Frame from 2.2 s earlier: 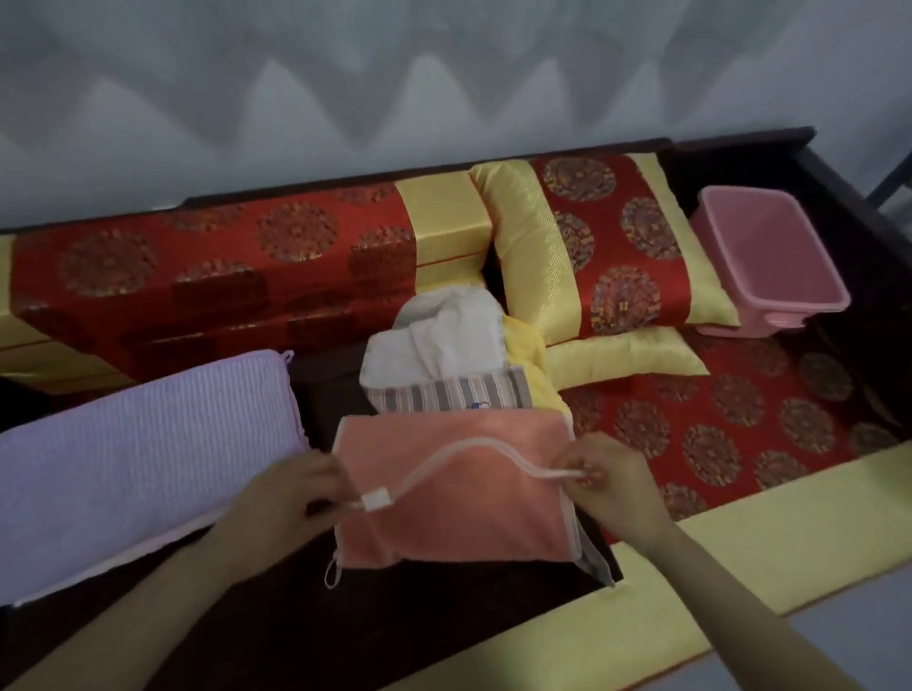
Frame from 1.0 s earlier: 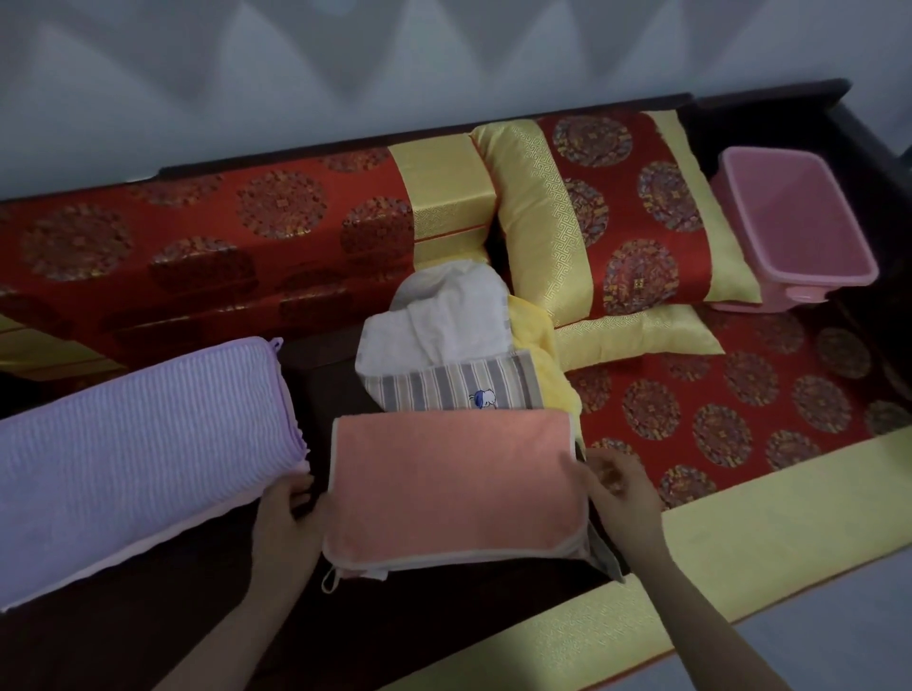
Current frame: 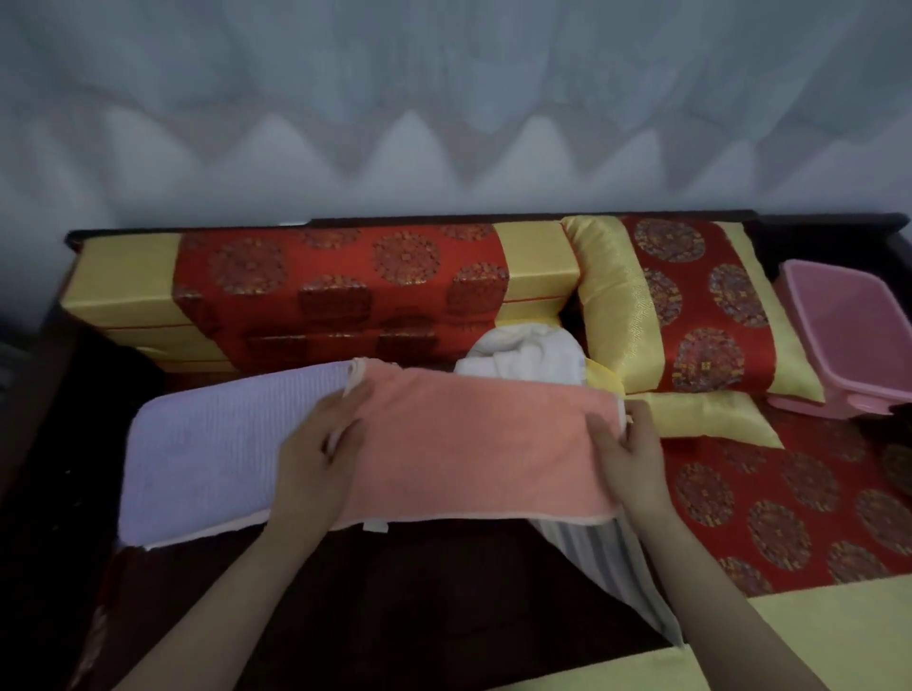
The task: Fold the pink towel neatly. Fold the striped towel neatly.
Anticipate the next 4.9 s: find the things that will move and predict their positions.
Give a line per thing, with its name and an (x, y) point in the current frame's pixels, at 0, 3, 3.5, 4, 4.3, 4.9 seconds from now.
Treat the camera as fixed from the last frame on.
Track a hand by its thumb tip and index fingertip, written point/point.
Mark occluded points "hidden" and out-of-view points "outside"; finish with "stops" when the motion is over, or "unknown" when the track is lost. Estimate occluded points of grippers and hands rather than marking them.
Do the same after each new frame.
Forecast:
pink towel: (477, 446) (261, 445) stops
gray striped towel: (606, 563) hidden hidden (535, 540) (530, 535) (523, 449)
white towel: (524, 356) hidden (487, 456) (493, 408) stops
right hand: (593, 414)/(602, 413) outside/(532, 644) unknown

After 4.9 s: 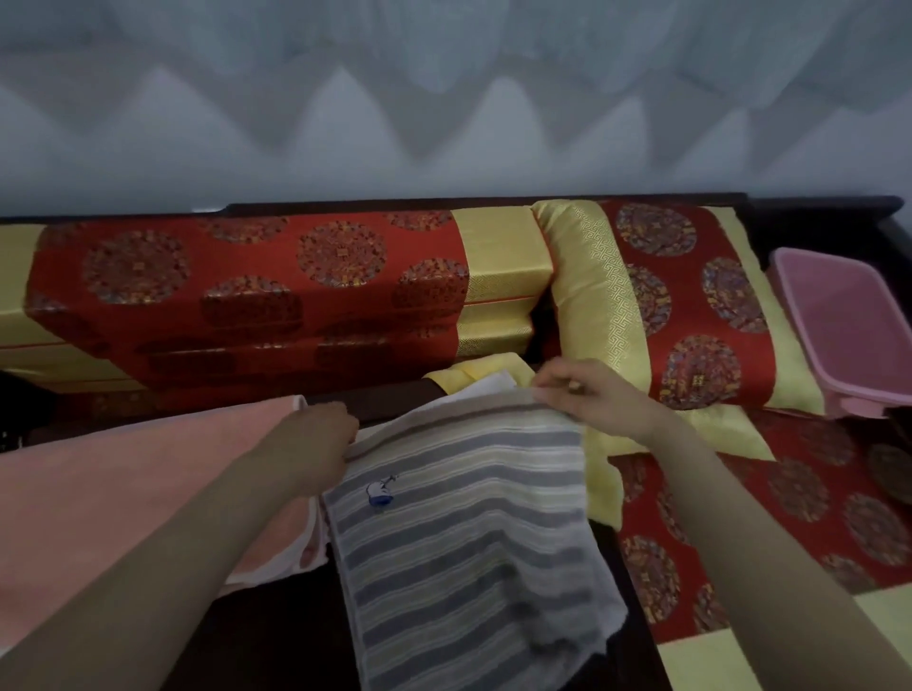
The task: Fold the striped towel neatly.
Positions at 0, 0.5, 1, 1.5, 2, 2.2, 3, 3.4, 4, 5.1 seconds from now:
gray striped towel: (470, 539) (462, 519) (471, 525) (523, 468) (548, 433) (565, 383) (604, 532) (494, 448) (507, 392) (488, 574)
white towel: (482, 388) (595, 553) (608, 567) (525, 347) (571, 182) (619, 84) (577, 379) (721, 383) outside (687, 205)
left hand: (333, 445)/(339, 453) (328, 444)/(330, 443) (346, 452)/(353, 445) (321, 430)/(315, 430) (248, 201)/(224, 171) (217, 38)/outside (606, 404)/(630, 369) outside/(750, 127) outside/(730, 8) (779, 244)/(657, 286)
right hand: (534, 395)/(530, 399) (492, 379)/(493, 383) (525, 403)/(510, 383) (676, 342)/(780, 319) (826, 293)/outside (890, 194)/outside (639, 332)/(656, 393) (654, 491)/(637, 466) (641, 327)/(577, 335) (870, 406)/(855, 77)

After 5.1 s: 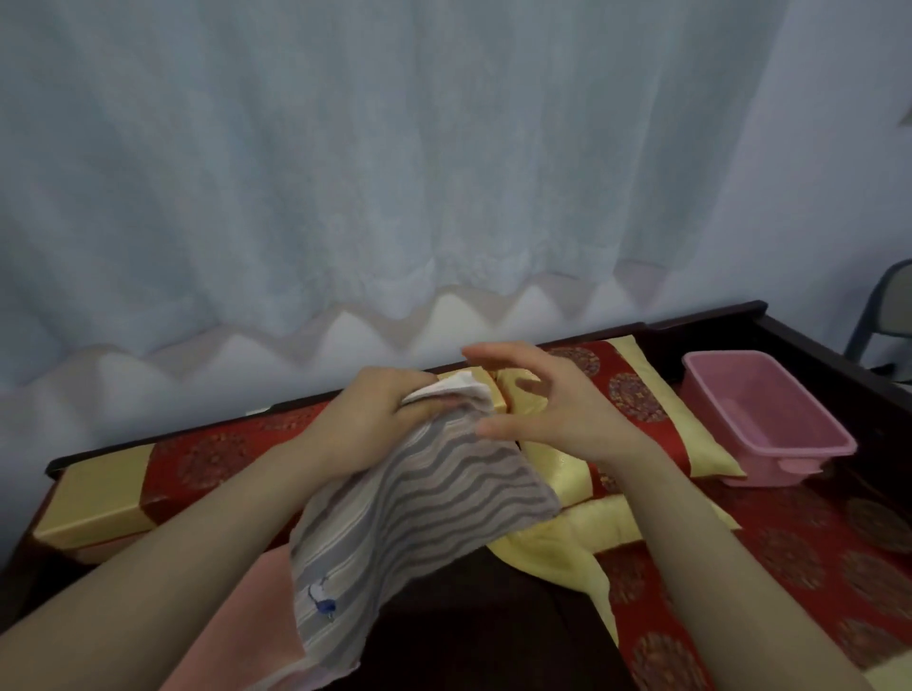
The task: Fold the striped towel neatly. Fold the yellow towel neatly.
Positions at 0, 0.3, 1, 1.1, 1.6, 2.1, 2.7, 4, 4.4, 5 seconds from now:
gray striped towel: (406, 513) (462, 520) (545, 484) (532, 544) (520, 665) (524, 668) (389, 577) (202, 650) stops
white towel: (456, 385) (453, 411) (532, 471) (524, 498) (500, 586) (451, 574) (262, 520) hidden hidden hidden
yellow towel: (559, 556) (559, 556) (559, 556) (559, 556) (559, 556) (559, 556) (559, 556) (499, 507) (523, 588) (490, 513)
left hand: (460, 396)/(450, 411) (468, 453)/(442, 444) (377, 511)/(398, 501) (374, 589)/(401, 574) (432, 592)/(439, 589) (445, 624)/(408, 612) (302, 567)/(290, 554) (448, 575)/(444, 570) (505, 599)/(495, 604) (403, 499)/(416, 494)
right hand: (473, 430)/(463, 358) (480, 387)/(492, 379) (669, 452)/(673, 447) (673, 540)/(680, 534) (613, 601)/(619, 605) (611, 627)/(629, 634) (477, 541)/(470, 489) (551, 558)/(543, 529) outside/(545, 673) (478, 587)/(474, 550)

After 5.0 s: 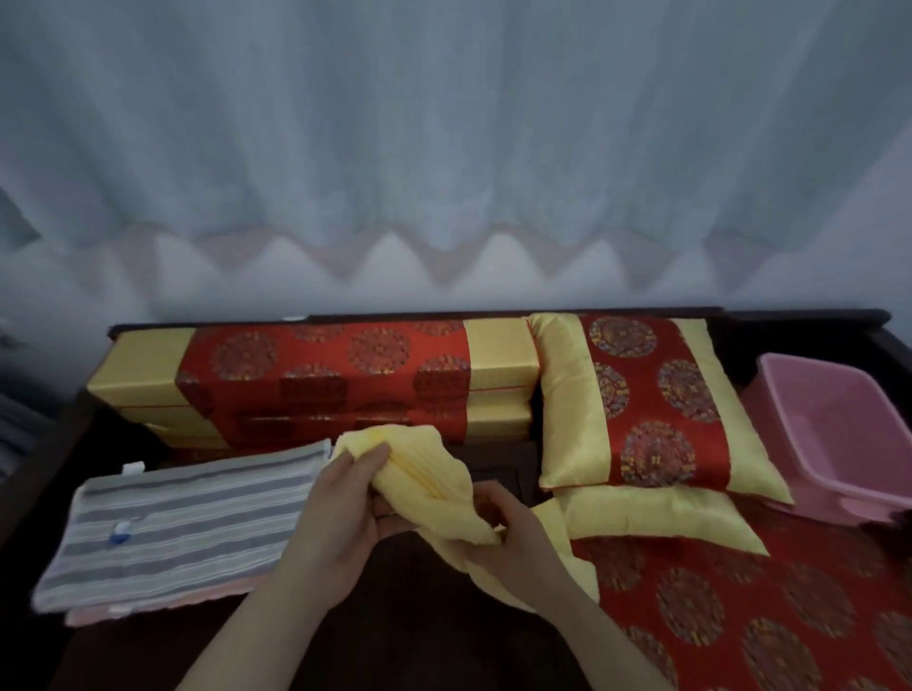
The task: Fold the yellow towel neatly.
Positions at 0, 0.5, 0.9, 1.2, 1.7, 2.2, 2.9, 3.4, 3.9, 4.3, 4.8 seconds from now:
yellow towel: (435, 499) (439, 559) (405, 539) (406, 499) (469, 362) (479, 335) (482, 349) (480, 337) (477, 579) (483, 639) (478, 617)
left hand: (386, 442)/(403, 440) (411, 461)/(417, 461) (361, 436)/(387, 432) (319, 377)/(337, 390) (320, 264)/(312, 243) (341, 227)/(334, 214) (321, 229)/(331, 224) (309, 213)/(318, 213) (321, 591)/(332, 578) (367, 571)/(372, 570) (387, 570)/(388, 568)
right hand: (447, 548)/(454, 509) (466, 483)/(458, 452) (472, 452)/(457, 468) (503, 416)/(508, 417) (659, 208)/(656, 231) (678, 194)/(678, 211) (646, 289)/(639, 268) (637, 245)/(640, 235) (655, 552)/(624, 530) (592, 582)/(580, 571) (567, 575)/(573, 578)

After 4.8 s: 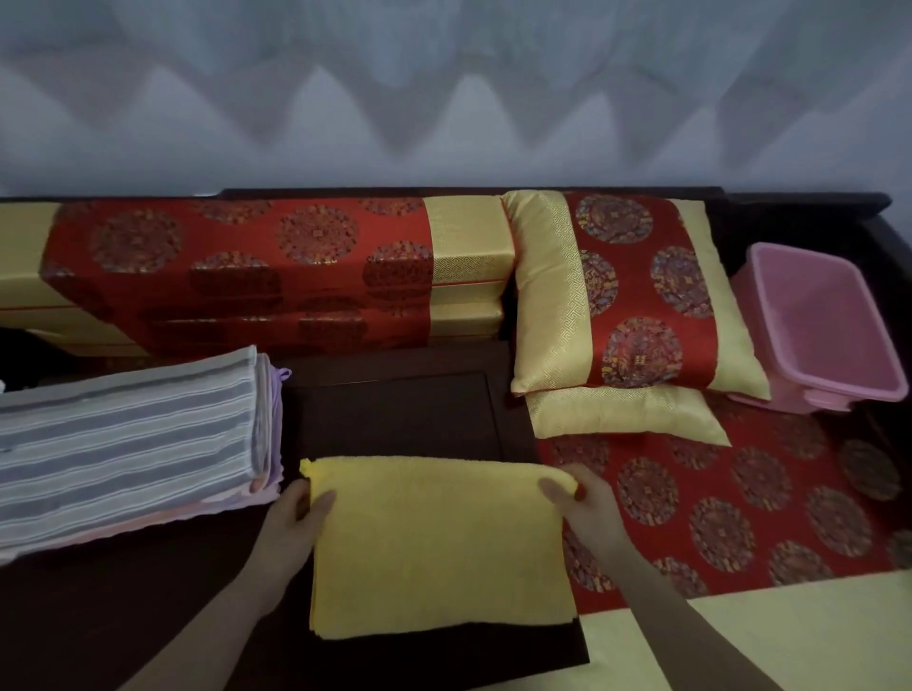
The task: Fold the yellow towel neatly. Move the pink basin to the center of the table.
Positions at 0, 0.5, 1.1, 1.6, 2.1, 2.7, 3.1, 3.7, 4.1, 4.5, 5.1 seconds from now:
yellow towel: (442, 546) (439, 561) (443, 557) (385, 503) (47, 357) (103, 452) (93, 461) (150, 436) stops
left hand: (337, 491)/(338, 489) (336, 517)/(332, 519) (363, 547)/(323, 539) (276, 507)/(260, 482) (17, 502)/(55, 493) outside outside (99, 414)/(116, 334) (759, 451)/(724, 324) outside (897, 413)/(876, 416)
right hand: (540, 484)/(546, 487) (538, 521)/(548, 516) (521, 543)/(561, 526) (453, 447)/(463, 428) outside (206, 404)/(226, 401) (161, 405)/(222, 391) (395, 402)/(447, 359) outside outside outside

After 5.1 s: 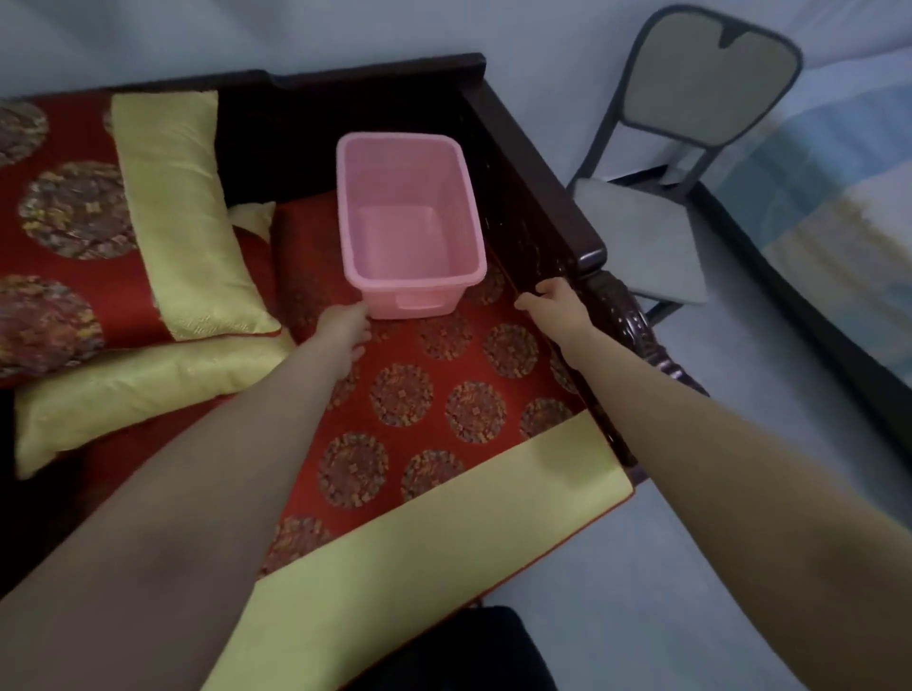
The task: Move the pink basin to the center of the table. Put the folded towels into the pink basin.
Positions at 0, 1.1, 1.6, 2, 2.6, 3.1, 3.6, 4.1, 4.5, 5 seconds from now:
pink plastic basin: (409, 221) (407, 321) (430, 328) (325, 364) outside outside outside outside stops
left hand: (374, 308)/(376, 315) (342, 348)/(325, 348) (347, 377)/(322, 369) (92, 521)/(57, 516) unknown
right hand: (518, 296)/(539, 284) (484, 256)/(497, 234) (504, 264)/(514, 255) (467, 310)/(462, 300) outside outside outside unknown

